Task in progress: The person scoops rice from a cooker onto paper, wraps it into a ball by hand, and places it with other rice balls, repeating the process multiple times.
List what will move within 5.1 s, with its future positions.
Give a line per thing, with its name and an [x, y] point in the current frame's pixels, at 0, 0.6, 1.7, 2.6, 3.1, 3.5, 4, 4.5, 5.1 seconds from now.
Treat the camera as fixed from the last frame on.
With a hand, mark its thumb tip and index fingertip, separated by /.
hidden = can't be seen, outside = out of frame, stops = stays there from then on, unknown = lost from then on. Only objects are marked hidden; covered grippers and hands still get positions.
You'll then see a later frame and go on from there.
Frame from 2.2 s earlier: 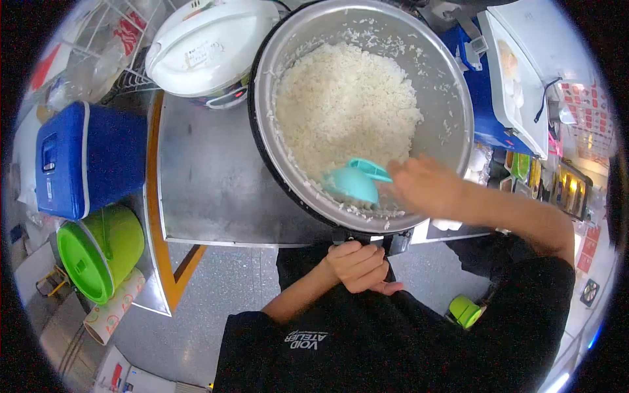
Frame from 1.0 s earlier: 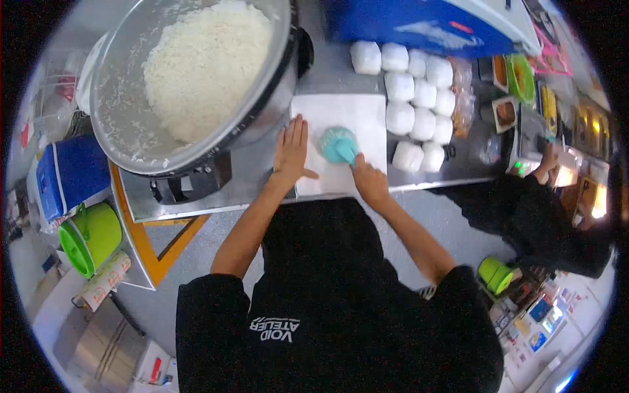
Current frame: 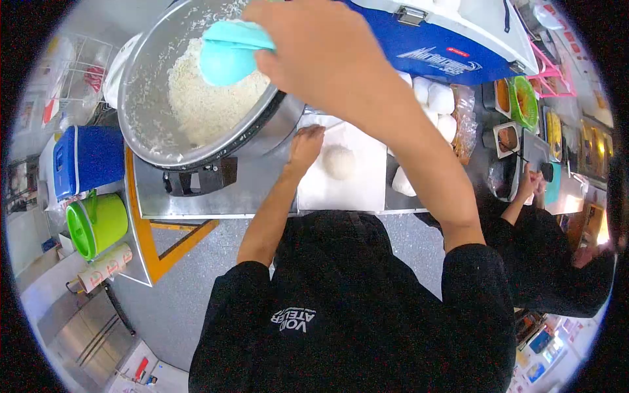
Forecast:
teal plastic rice scoop: [231, 53] [225, 99] stops
rice ball with white paper wrapper: [339, 162] [340, 160] [346, 168] [351, 177] [350, 170] [346, 167] [341, 166] [339, 155] [346, 158]
left hand: [319, 136]/[320, 129] [319, 141]/[323, 134] [347, 195]/[348, 169] [349, 199]/[348, 187] [346, 173]/[340, 169] [340, 160]/[337, 156] [331, 175]/[326, 169] [325, 144]/[326, 141] [344, 180]/[339, 158]
right hand: [263, 59]/[259, 28] [353, 125]/[349, 117] [385, 165]/[390, 154] [386, 189]/[381, 187] [387, 171]/[385, 182] [354, 174]/[357, 171] [360, 179]/[361, 171] [356, 152]/[356, 149] [349, 158]/[356, 156]

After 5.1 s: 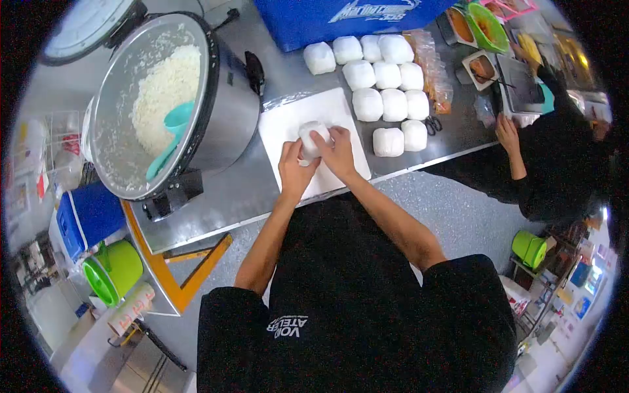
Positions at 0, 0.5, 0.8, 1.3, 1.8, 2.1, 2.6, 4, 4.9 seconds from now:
teal plastic rice scoop: [178, 121] [178, 121] [178, 121] [178, 121] [162, 137] [180, 116] [184, 85] [286, 94] [312, 121]
rice ball with white paper wrapper: [313, 138] [300, 139] [362, 71] [370, 54] stops
left hand: [317, 160]/[305, 140] [308, 138]/[306, 128] [319, 162]/[311, 129] [323, 174]/[321, 144] [182, 247]/[169, 239] [171, 223]/[160, 225] [161, 211]/[157, 225] [295, 175]/[270, 139] [289, 156]/[277, 130]
right hand: [312, 136]/[323, 133] [305, 150]/[310, 121] [356, 67]/[383, 63] [313, 5]/outside [149, 153]/[139, 147] [177, 94]/[173, 84] [186, 80]/[192, 77] [329, 83]/[348, 105] [329, 146]/[339, 137]

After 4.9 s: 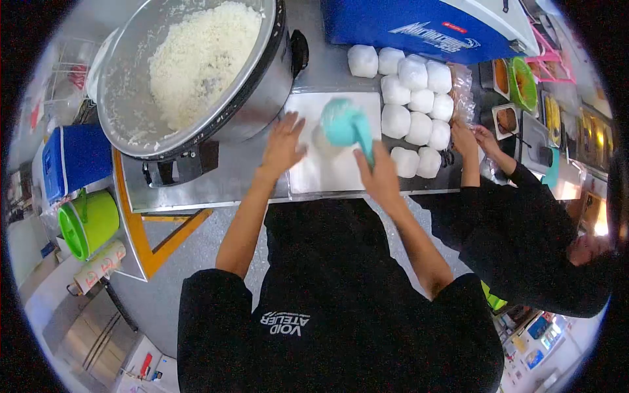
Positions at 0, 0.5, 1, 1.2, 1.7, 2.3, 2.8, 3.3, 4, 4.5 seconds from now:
teal plastic rice scoop: [343, 123] [209, 45] [204, 76] stops
rice ball with white paper wrapper: [332, 143] [332, 143] [336, 141] [340, 147] [348, 153] [351, 147] [352, 141] [338, 139] [339, 139] [358, 136]
left hand: [305, 148]/[301, 119] [316, 109]/[321, 98] [335, 128]/[332, 125] [335, 139]/[335, 136] [338, 161]/[341, 142] [332, 148]/[330, 144] [336, 131]/[332, 128] [331, 138]/[324, 132] [316, 124]/[315, 123] [343, 155]/[335, 126]
right hand: [357, 153]/[368, 147] [234, 9]/outside [374, 124]/[371, 113] [383, 144]/[385, 137] [384, 141]/[390, 122] [380, 145]/[375, 153] [380, 139]/[384, 142] [344, 141]/[345, 135] [352, 140]/[355, 138] [347, 133]/[359, 130]

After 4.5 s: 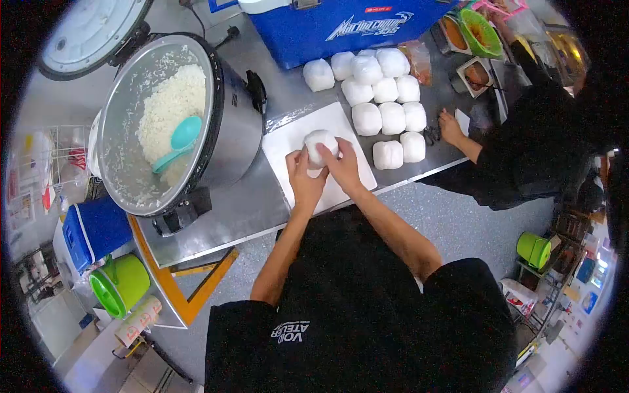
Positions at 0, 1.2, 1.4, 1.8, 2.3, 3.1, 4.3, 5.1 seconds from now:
teal plastic rice scoop: [184, 136] [184, 136] [184, 136] [195, 144] [213, 112] [198, 172] [318, 161] [279, 110]
rice ball with white paper wrapper: [320, 146] [403, 93] stops
left hand: [324, 168]/[306, 144] [315, 199]/[309, 165] [292, 227]/[292, 201] [196, 277]/[187, 258] [170, 238]/[163, 237] [168, 247]/[168, 232] [307, 198]/[276, 156] [285, 163]/[286, 145]
right hand: [319, 146]/[333, 139] [235, 89]/[232, 77] [137, 153]/[136, 145] [160, 166]/[149, 152] [182, 110]/[179, 104] [173, 175]/[182, 164] [329, 179]/[334, 169] [320, 143]/[320, 122]

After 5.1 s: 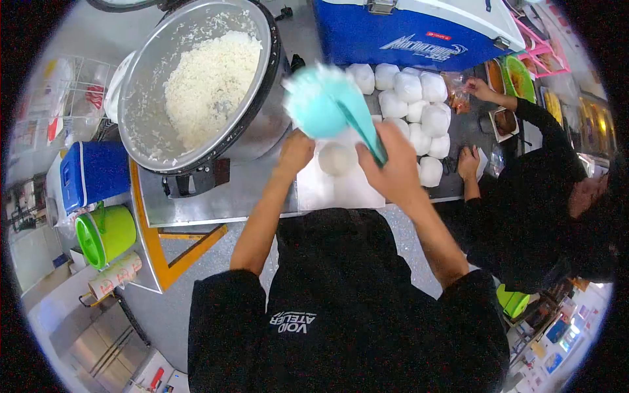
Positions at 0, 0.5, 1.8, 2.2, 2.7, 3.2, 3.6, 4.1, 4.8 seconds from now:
teal plastic rice scoop: [322, 102] [206, 82] [225, 92] stops
rice ball with white paper wrapper: [335, 159] [335, 160] [337, 161] [343, 166] [346, 165] [347, 166] [346, 165] [338, 161] [334, 156]
left hand: [308, 154]/[312, 137] [322, 130]/[326, 124] [329, 143]/[326, 139] [340, 160]/[340, 157] [344, 186]/[348, 166] [349, 184]/[349, 166] [339, 159]/[336, 153] [338, 160]/[331, 152] [317, 145]/[319, 139]
right hand: [361, 147]/[367, 127] [208, 62]/[206, 39] [373, 138]/[366, 122] [385, 154]/[384, 148] [383, 161]/[387, 147] [379, 192]/[376, 187] [384, 165]/[381, 172] [344, 159]/[347, 154] [352, 151]/[353, 149]

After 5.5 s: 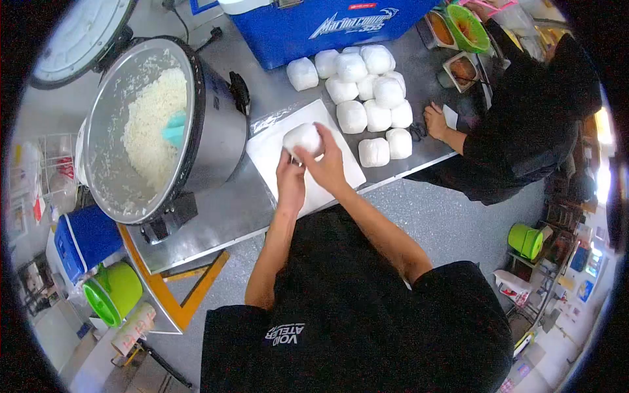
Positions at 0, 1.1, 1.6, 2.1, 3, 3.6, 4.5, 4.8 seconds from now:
teal plastic rice scoop: [175, 129] [175, 129] [175, 129] [135, 93] [152, 133] [148, 179] [293, 165] [296, 162]
rice ball with white paper wrapper: [302, 140] [362, 93] stops
left hand: [305, 162]/[293, 139] [305, 198]/[303, 161] [270, 246]/[272, 221] [158, 235]/[154, 240] [159, 237]/[155, 240] [158, 240]/[155, 243] [289, 196]/[256, 157] [293, 198]/[260, 157]
right hand: [299, 148]/[316, 126] [328, 167]/[337, 149] [147, 128]/[145, 117] [145, 85]/[145, 74] [161, 125]/[164, 119] [147, 174]/[157, 159] [310, 182]/[316, 171] [318, 179]/[324, 169]

